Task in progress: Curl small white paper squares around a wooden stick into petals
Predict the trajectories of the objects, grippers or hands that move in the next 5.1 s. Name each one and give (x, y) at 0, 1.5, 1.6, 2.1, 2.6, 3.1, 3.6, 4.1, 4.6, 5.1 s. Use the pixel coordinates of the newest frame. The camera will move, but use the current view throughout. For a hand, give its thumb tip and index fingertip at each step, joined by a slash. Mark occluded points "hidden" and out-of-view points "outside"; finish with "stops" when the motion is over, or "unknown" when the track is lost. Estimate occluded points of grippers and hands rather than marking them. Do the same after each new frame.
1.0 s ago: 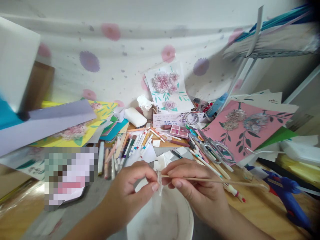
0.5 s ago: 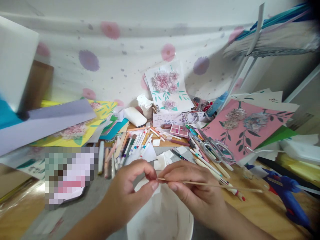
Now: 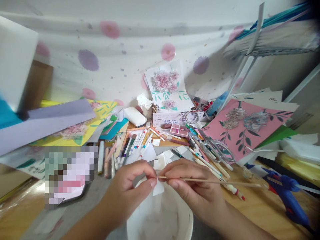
flat wooden stick: (210, 181) (223, 160) (224, 158) (214, 166) (206, 174) (207, 174) (207, 183) (205, 179) (206, 177) (211, 159)
small white paper square: (158, 186) (161, 170) (164, 170) (165, 184) (161, 187) (161, 188) (157, 186) (158, 186) (158, 184) (158, 171)
left hand: (153, 178)/(153, 188) (147, 171)/(146, 181) (145, 170)/(145, 181) (154, 184)/(159, 178) (156, 183)/(156, 189) (154, 181)/(158, 187) (151, 176)/(157, 183) (152, 174)/(157, 183) (153, 173)/(157, 184) (147, 165)/(149, 172)
right hand: (170, 181)/(164, 179) (192, 165)/(189, 161) (197, 162)/(196, 160) (190, 178)/(187, 175) (177, 185)/(171, 184) (174, 182)/(170, 182) (168, 184)/(161, 183) (169, 182)/(163, 180) (170, 180)/(163, 179) (183, 166)/(182, 166)

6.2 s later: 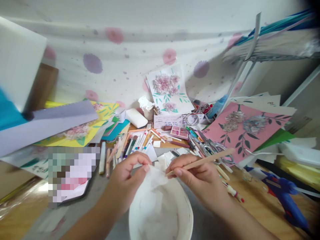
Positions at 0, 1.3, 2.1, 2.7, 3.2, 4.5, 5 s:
flat wooden stick: (201, 162) (206, 172) (209, 176) (208, 176) (214, 153) hidden (189, 152)
small white paper square: (157, 177) (155, 176) (156, 178) (157, 183) (164, 171) hidden hidden
left hand: (147, 164)/(149, 171) (155, 171)/(160, 177) (157, 173)/(155, 186) (162, 184)/(151, 186) (147, 164)/(144, 174) (141, 153)/(145, 156) (146, 157)/(148, 161)
right hand: (174, 169)/(170, 172) (181, 181)/(176, 176) (176, 182)/(170, 181) (172, 181)/(169, 179) (198, 161)/(196, 162) unknown

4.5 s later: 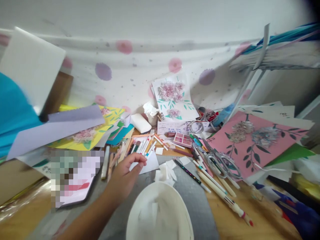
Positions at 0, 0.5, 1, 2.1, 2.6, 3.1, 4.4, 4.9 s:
flat wooden stick: hidden (191, 165) (195, 165) (204, 165) (206, 176) (208, 198) (214, 173) (201, 183)
small white paper square: (167, 171) (170, 172) (170, 174) (170, 177) (161, 183) (159, 192) (171, 173) (162, 195)
left hand: (143, 162)/(146, 165) (148, 167)/(149, 171) (150, 172)/(152, 172) (154, 180)/(156, 166) (157, 190)/(163, 185) (160, 197)/(161, 188) (147, 166)/(149, 163) (159, 189)/(160, 176)

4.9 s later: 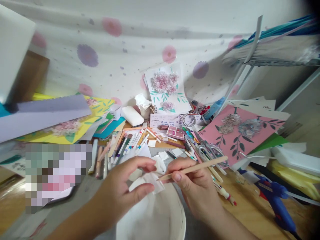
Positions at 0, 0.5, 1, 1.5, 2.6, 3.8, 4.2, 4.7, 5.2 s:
flat wooden stick: (194, 168) (205, 177) (206, 191) (208, 196) (201, 193) (205, 191) (207, 186) (210, 180) (219, 170)
small white paper square: (154, 183) (149, 185) (150, 188) (151, 189) (151, 195) (152, 194) (153, 190) (155, 186) (172, 190)
left hand: (151, 178)/(153, 165) (149, 180)/(152, 187) (149, 184)/(152, 193) (147, 183)/(153, 193) (154, 184)/(156, 195) (149, 184)/(150, 191) (147, 185)/(142, 182) (144, 177)/(145, 189) (135, 165)/(131, 179)
right hand: (173, 173)/(172, 170) (178, 185)/(174, 179) (173, 197)/(169, 186) (170, 200)/(165, 189) (169, 196)/(163, 189) (168, 194)/(163, 189) (174, 186)/(167, 186) (180, 183)/(177, 180) (205, 177)/(207, 173)

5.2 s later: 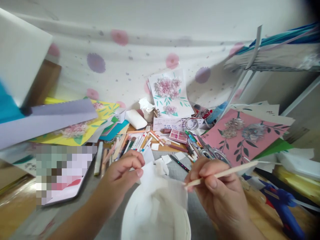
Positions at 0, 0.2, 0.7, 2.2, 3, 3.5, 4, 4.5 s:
flat wooden stick: (222, 174) (208, 184) (210, 184) (212, 194) (216, 197) (216, 172) (220, 164) (212, 189)
small white paper square: (177, 192) (155, 214) (160, 194) (158, 197) (158, 192) (163, 185) (175, 176) (156, 198)
left hand: (141, 167)/(137, 181) (138, 173)/(130, 187) (153, 191)/(159, 198) (152, 189)/(157, 196) (150, 188)/(148, 196) (149, 183)/(148, 194) (152, 200)/(157, 191) (156, 188)/(157, 197)
right hand: (209, 180)/(210, 176) (181, 201)/(177, 198) (182, 189)/(177, 186) (176, 201)/(172, 196) (180, 196)/(173, 192) (192, 175)/(188, 172) (203, 167)/(203, 165) (184, 196)/(179, 189)

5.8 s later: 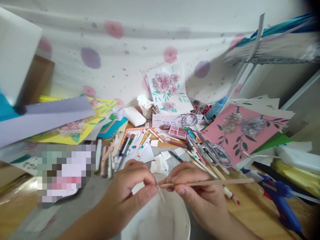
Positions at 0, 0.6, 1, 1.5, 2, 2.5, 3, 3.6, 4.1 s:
flat wooden stick: (207, 183) (216, 160) (208, 192) (222, 167) (209, 177) (181, 151) (181, 151) (182, 152) (194, 149)
small white paper square: (161, 192) (157, 180) (158, 188) (164, 173) (173, 214) hidden hidden hidden hidden
left hand: (153, 183)/(151, 197) (147, 177)/(148, 189) (150, 176)/(152, 190) (146, 174)/(148, 186) (144, 184)/(145, 197) (145, 166)/(145, 183) (147, 167)/(146, 182) (146, 165)/(146, 181) (145, 166)/(148, 172)
right hand: (177, 187)/(171, 187) (197, 164)/(196, 162) (172, 194)/(167, 191) (192, 165)/(191, 162) (188, 192)/(183, 192) (167, 154)/(167, 154) unknown

